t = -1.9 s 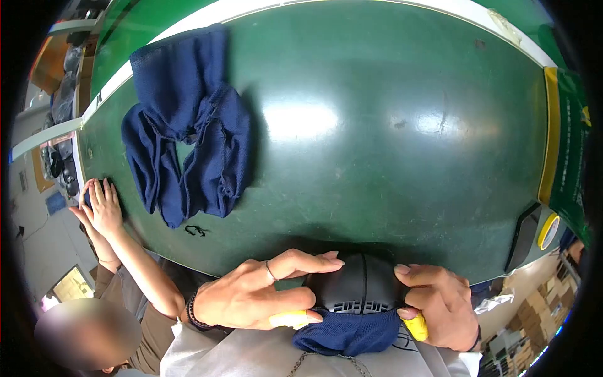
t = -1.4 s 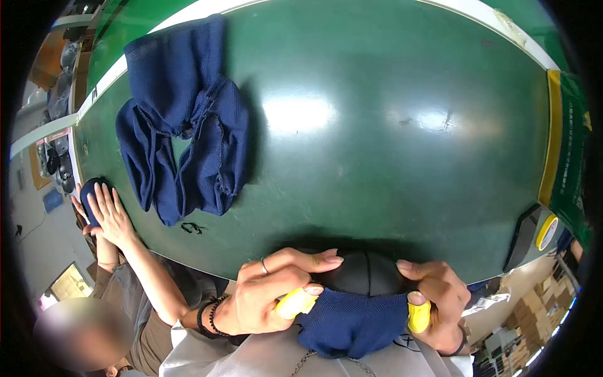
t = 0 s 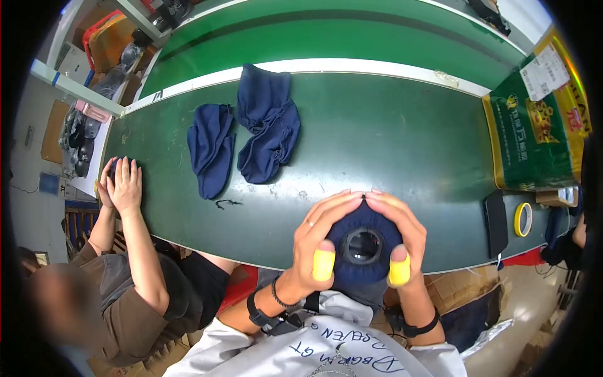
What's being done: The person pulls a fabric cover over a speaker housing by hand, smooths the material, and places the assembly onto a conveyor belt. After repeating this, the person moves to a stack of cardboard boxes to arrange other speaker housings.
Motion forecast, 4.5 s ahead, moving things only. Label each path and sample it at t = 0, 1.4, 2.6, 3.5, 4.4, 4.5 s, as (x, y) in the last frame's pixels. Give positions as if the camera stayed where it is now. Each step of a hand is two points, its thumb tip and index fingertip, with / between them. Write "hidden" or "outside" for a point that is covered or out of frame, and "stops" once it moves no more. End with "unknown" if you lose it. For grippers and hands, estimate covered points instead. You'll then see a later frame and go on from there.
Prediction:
black speaker housing with grille: (363, 243) (366, 241) (363, 246) (370, 236) (363, 193) (365, 188)
navy blue fabric cover: (363, 240) (365, 243) (363, 244) (367, 238) (358, 196) (360, 194)
left hand: (327, 240)/(355, 201) (335, 235)/(352, 197) (335, 220)/(359, 196) (331, 253)/(327, 208) (316, 188)/(306, 182) (318, 191)/(309, 185)
right hand: (397, 258)/(374, 202) (402, 240)/(387, 197) (401, 231)/(375, 194) (395, 259)/(401, 225) (409, 204)/(421, 214) (410, 204)/(418, 209)

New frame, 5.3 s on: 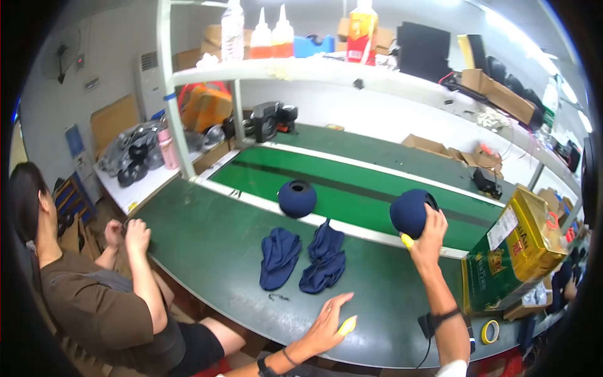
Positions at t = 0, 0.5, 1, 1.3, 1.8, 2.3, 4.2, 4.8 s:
navy fabric-covered round speaker: (297, 198) (297, 198) (324, 183) (336, 188) (336, 188) (336, 188) (336, 188) hidden
left hand: (357, 320)/(350, 294) (313, 217)/(290, 181) (335, 198)/(326, 166) (334, 316)/(337, 289) (315, 306)/(311, 275) outside unknown
right hand: (406, 235)/(427, 204) (392, 249)/(412, 219) (378, 319)/(394, 292) (382, 314)/(395, 292) (387, 314)/(395, 292) (367, 375)/(371, 324) outside (84, 356)/(86, 355)

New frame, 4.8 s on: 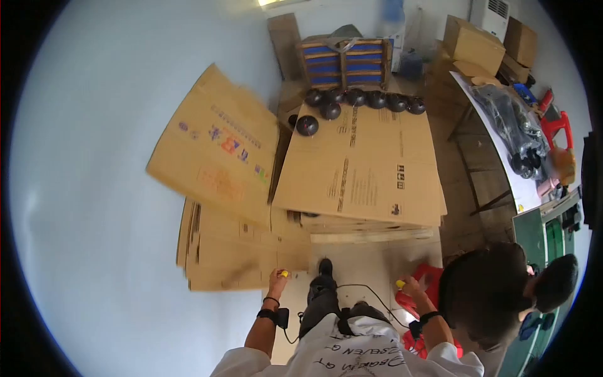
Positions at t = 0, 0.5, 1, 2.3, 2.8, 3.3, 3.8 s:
left hand: (286, 271)/(284, 268) (279, 193)/(271, 184) (280, 187)/(273, 188) (278, 146)/(280, 149) (295, 134)/(292, 132) (293, 138)/(293, 135) (320, 117)/(319, 107)
right hand: (396, 285)/(396, 281) (430, 220)/(442, 222) (430, 221)/(445, 225) (439, 167)/(443, 170) (434, 156)/(441, 165) (432, 156)/(440, 164) (418, 126)/(427, 115)

